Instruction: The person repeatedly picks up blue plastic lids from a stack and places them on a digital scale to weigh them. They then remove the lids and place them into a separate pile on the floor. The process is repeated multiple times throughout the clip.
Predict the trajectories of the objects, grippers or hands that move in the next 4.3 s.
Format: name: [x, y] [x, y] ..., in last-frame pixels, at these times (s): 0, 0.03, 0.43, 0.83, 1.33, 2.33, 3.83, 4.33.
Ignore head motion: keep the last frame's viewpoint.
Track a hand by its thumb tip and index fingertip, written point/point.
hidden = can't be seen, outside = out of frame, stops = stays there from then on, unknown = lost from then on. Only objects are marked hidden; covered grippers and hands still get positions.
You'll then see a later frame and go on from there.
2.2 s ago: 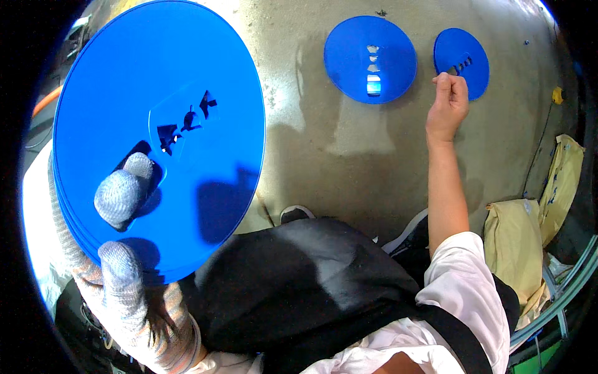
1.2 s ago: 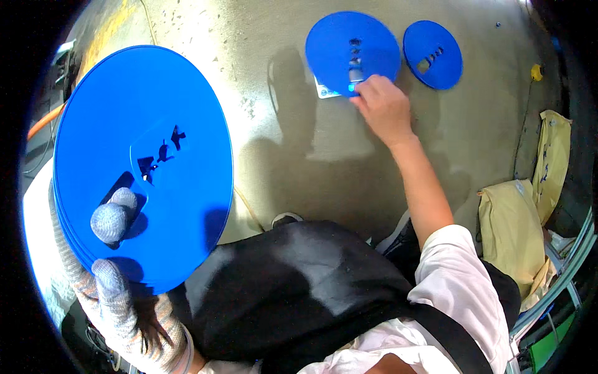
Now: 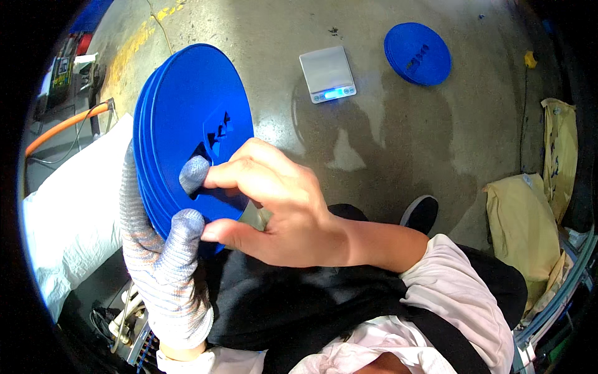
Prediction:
stack of blue plastic lids: [190, 145] [186, 146] [173, 178] [154, 189] [136, 192] [138, 189] [144, 193] [145, 190]
blue plastic lid: [203, 136] [199, 135] [194, 155] [219, 134] [255, 169] [265, 197] [267, 190] [269, 192]
left hand: [196, 209]/[142, 142] [196, 213]/[143, 144] [188, 236]/[133, 164] [133, 251]/[98, 189] [121, 267]/[81, 201] [120, 263]/[80, 196] [123, 263]/[83, 196] [124, 264]/[86, 195]
right hand: [212, 233]/[214, 185] [213, 238]/[212, 189] [217, 242]/[205, 215] [249, 212]/[239, 184] [260, 206]/[260, 189] [269, 224]/[273, 210] [274, 227]/[272, 213] [278, 226]/[274, 214]

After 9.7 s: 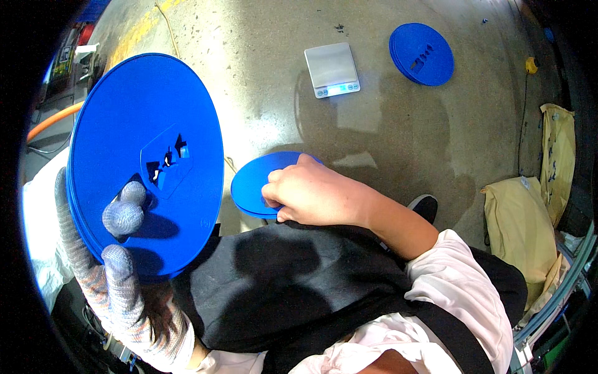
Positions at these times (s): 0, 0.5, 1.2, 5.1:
blue plastic lid: [277, 185] [272, 180] [337, 64] [413, 24]
right hand: [286, 219]/[280, 207] [284, 209]/[279, 199] [346, 103]/[344, 101] [421, 48]/[425, 44]

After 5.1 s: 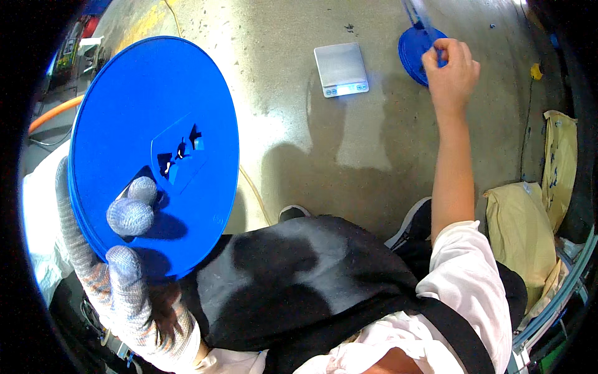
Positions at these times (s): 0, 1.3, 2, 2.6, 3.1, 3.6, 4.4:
stack of blue plastic lids: hidden [169, 143] [163, 146] [163, 148] [164, 148] [157, 152] [169, 144]
blue plastic lid: [423, 28] [426, 52] stops
blue plastic lid: hidden [192, 111] [185, 102] [185, 103] [186, 105] [178, 108] [351, 62]
right hand: [430, 51]/[434, 48] [284, 138]/[282, 113] [293, 126]/[292, 84] [290, 130]/[277, 114] [288, 132]/[277, 116] [287, 132]/[275, 114] [390, 45]/[384, 42]

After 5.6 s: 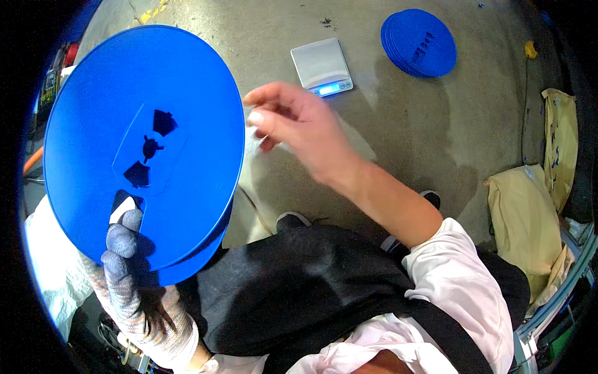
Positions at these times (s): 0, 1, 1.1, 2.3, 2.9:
stack of blue plastic lids: [145, 153] [140, 205] [140, 205] hidden hidden
blue plastic lid: [423, 42] [422, 39] [422, 37] [323, 59] [324, 59]
left hand: [106, 271]/[92, 221] [102, 304]/[78, 231] [102, 304]/[78, 231] unknown
right hand: [250, 116]/[245, 110] [410, 67]/[415, 60] [408, 66]/[414, 59] [338, 95]/[338, 87] [273, 260]/[281, 247]

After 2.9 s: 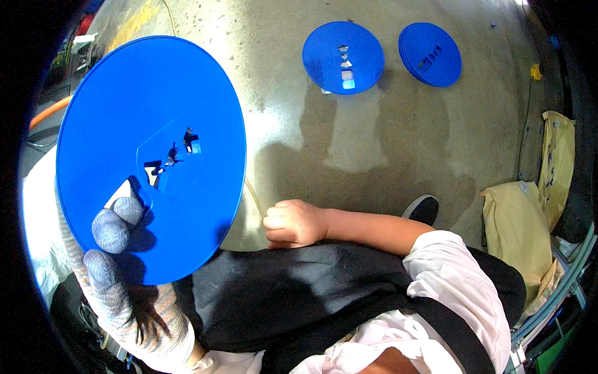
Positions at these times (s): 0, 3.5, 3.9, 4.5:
right hand: [272, 248]/[282, 235] [318, 131]/[322, 128] [318, 131]/[322, 128] [324, 123]/[326, 116]

